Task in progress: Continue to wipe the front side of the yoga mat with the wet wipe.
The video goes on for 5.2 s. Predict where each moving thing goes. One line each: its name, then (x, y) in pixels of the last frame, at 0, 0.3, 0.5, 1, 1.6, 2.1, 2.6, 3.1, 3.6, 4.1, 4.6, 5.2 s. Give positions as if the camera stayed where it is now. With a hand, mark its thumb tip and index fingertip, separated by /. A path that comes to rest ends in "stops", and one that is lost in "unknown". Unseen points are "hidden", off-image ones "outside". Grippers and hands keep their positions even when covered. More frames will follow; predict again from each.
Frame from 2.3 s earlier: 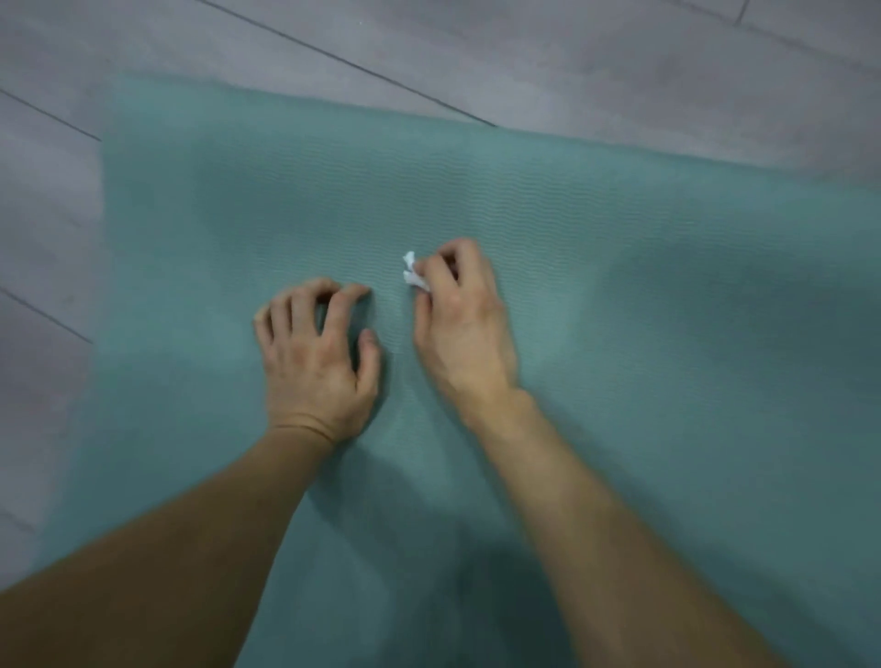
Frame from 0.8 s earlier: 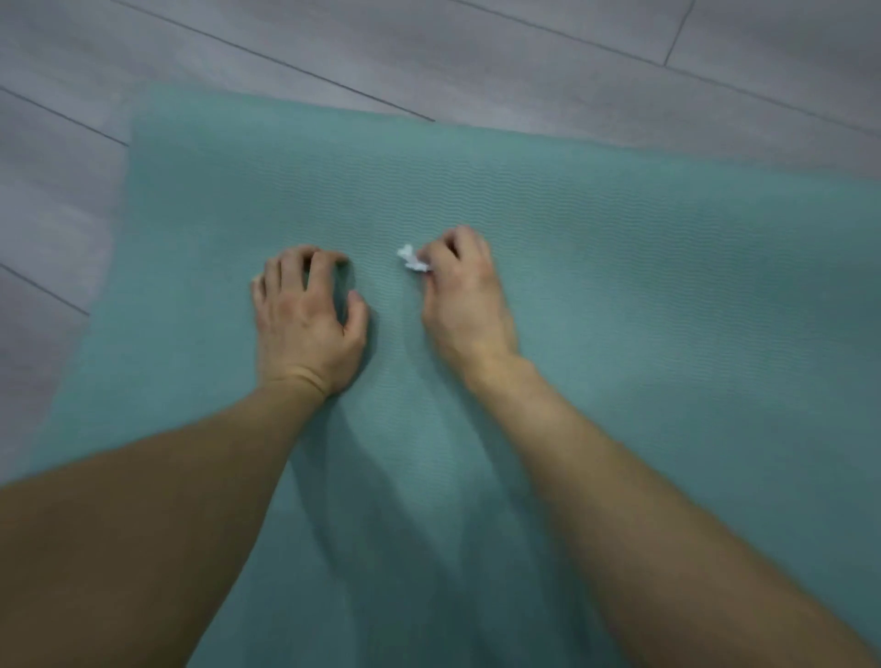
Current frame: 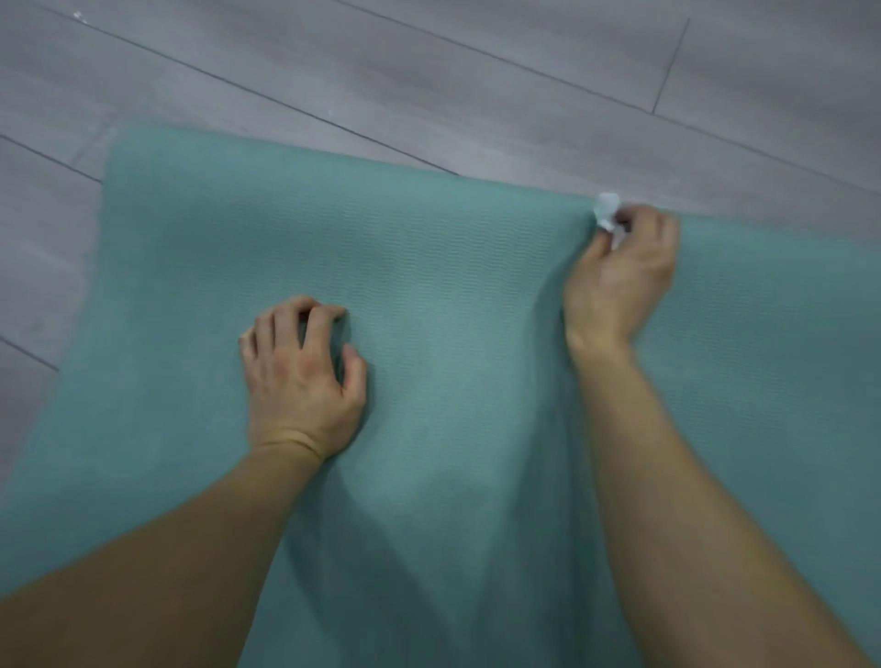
crumpled white wet wipe: (608, 216) (434, 230) (495, 234) (455, 255) (328, 166) (295, 175) (215, 234) (256, 248) (217, 248) (230, 243) (205, 136) (242, 163)
left hand: (345, 348)/(332, 318) (329, 372)/(319, 327) (257, 356)/(239, 322) (255, 352)/(240, 318) (254, 354)/(238, 320) (255, 351)/(240, 318) (160, 347)/(136, 326) (166, 352)/(140, 327) (166, 356)/(143, 329) (251, 421)/(158, 274) (244, 418)/(163, 277) (242, 418)/(160, 276)
right hand: (611, 233)/(613, 225) (449, 234)/(449, 235) (491, 250)/(483, 245) (459, 279)/(449, 272) (338, 201)/(328, 194) (317, 214)/(306, 207) (243, 261)/(235, 258) (276, 278)/(267, 266) (248, 265)/(235, 259) (257, 270)/(244, 254) (226, 153)/(217, 152) (268, 165)/(250, 159)

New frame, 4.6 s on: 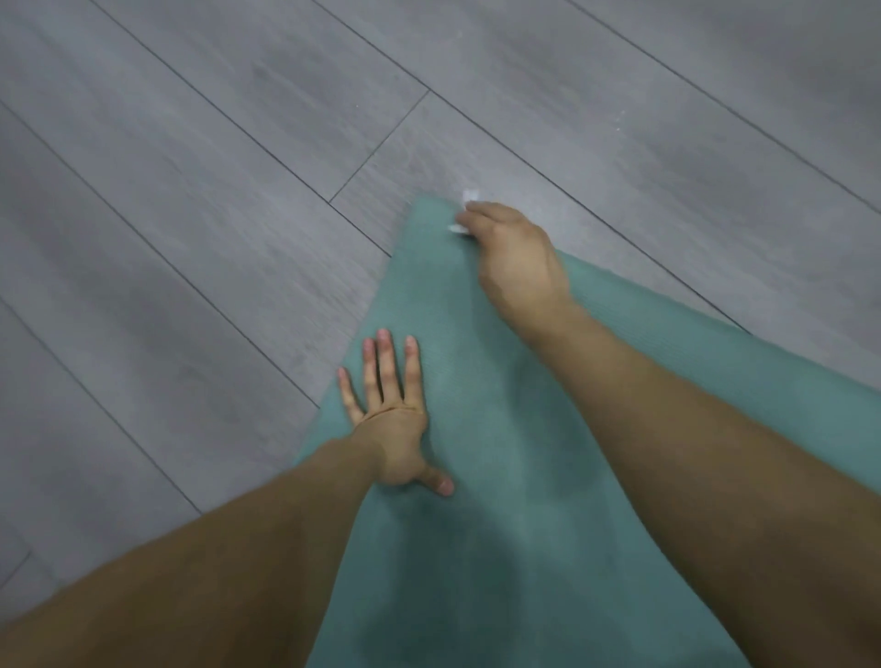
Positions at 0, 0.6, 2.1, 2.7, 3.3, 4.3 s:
green yoga mat: (537, 544) (537, 544) (537, 544) (537, 544) (537, 544) (729, 631)
crumpled white wet wipe: (465, 213) (497, 253) (685, 328) outside outside hidden
left hand: (462, 496)/(402, 339) (463, 498)/(400, 339) (780, 533)/(601, 426) (811, 540)/(611, 421) (777, 527)/(610, 423) outside
right hand: (484, 239)/(469, 225) (525, 264)/(502, 245) (718, 348)/(690, 349) outside outside/(874, 421) outside

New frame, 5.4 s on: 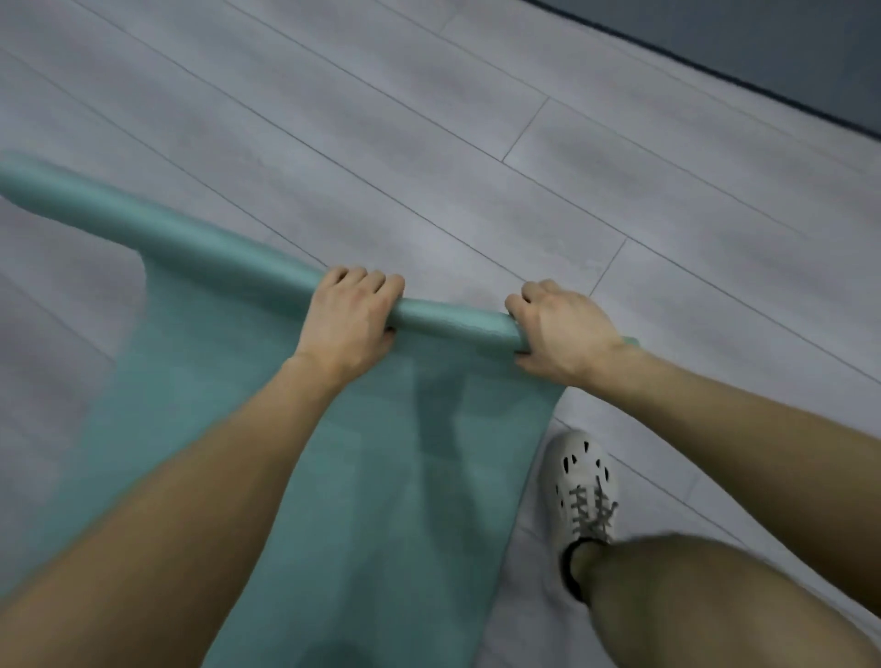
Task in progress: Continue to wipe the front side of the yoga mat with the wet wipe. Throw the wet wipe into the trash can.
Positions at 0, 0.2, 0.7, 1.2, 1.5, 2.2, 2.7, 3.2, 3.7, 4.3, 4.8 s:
green yoga mat: (337, 461) (310, 486) (257, 618) outside outside (778, 596) (623, 534) (623, 534) (623, 534) (648, 533) (614, 563)
left hand: (383, 336)/(383, 305) (332, 371)/(334, 338) unknown
right hand: (523, 355)/(524, 322) (548, 385)/(553, 342) unknown

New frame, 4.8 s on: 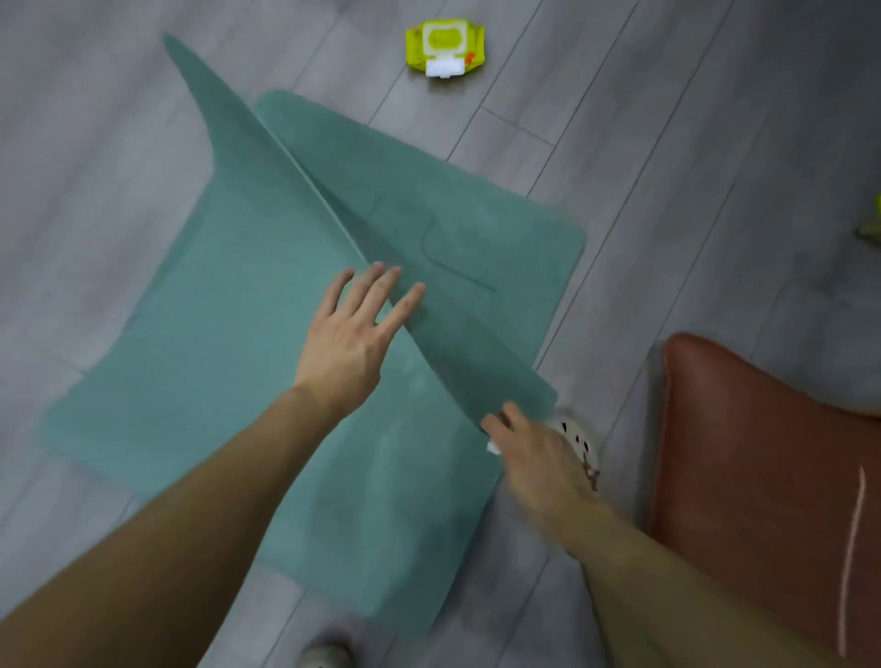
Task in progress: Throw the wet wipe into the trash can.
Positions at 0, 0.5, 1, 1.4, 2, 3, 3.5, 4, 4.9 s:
green yoga mat: (330, 337) (289, 387) (112, 626) outside outside (364, 462) stops
crumpled white wet wipe: (493, 446) outside outside outside outside hidden hidden hidden hidden
left hand: (361, 337)/(408, 280) outside/(12, 649) outside outside outside unknown
right hand: (510, 457)/(498, 443) outside outside outside outside unknown

